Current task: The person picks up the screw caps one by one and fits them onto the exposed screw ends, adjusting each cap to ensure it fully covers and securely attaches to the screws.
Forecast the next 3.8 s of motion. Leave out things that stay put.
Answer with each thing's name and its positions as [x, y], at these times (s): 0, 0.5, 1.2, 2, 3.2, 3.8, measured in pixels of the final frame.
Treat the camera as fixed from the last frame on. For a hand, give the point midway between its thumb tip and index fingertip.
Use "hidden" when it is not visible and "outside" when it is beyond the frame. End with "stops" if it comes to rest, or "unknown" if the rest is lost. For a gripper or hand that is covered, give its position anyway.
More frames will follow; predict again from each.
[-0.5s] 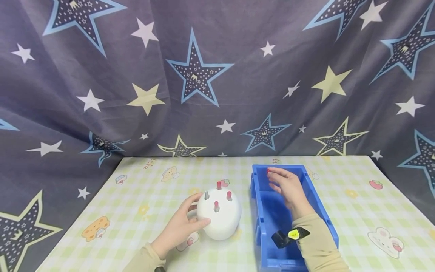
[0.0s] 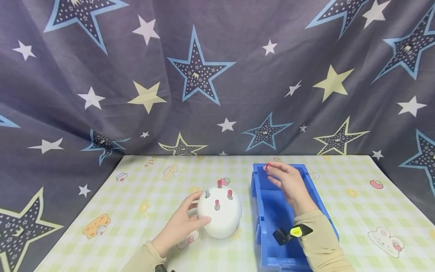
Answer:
small red screw cap: [268, 165] [264, 162] [245, 155] [216, 169] [207, 188] [207, 192]
right hand: [261, 165] [255, 161] [239, 156] [212, 170] [203, 189] [202, 191]

